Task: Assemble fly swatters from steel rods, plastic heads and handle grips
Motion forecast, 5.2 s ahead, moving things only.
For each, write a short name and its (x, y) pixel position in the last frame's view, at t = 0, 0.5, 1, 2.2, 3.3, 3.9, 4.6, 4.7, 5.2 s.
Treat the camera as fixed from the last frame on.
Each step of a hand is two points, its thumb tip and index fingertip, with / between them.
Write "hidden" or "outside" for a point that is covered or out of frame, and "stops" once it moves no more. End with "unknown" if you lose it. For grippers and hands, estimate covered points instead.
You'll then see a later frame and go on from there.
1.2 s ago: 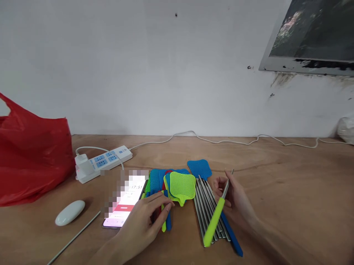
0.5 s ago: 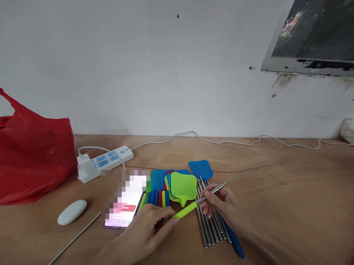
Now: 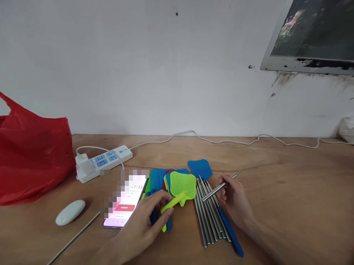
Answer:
lime green handle grip: (174, 202) (168, 196) (171, 203) (175, 213) (173, 211) stops
telescopic steel rod: (221, 185) (215, 195) (212, 199) (205, 200) (191, 197) (187, 204) (188, 227) (188, 228) (188, 235)
left hand: (172, 208)/(173, 209) (170, 201)/(167, 177) (172, 204)/(170, 187) (172, 208)/(178, 197) (171, 209)/(174, 215) (169, 208)/(167, 213) (167, 231)/(163, 240) (167, 232)/(163, 242) (166, 238)/(161, 251)
right hand: (222, 174)/(222, 184) (213, 179)/(213, 192) (208, 183)/(210, 197) (211, 179)/(204, 193) (209, 183)/(203, 183) (196, 205)/(200, 215) (207, 227)/(218, 245) (209, 229)/(217, 245) (204, 236)/(219, 253)

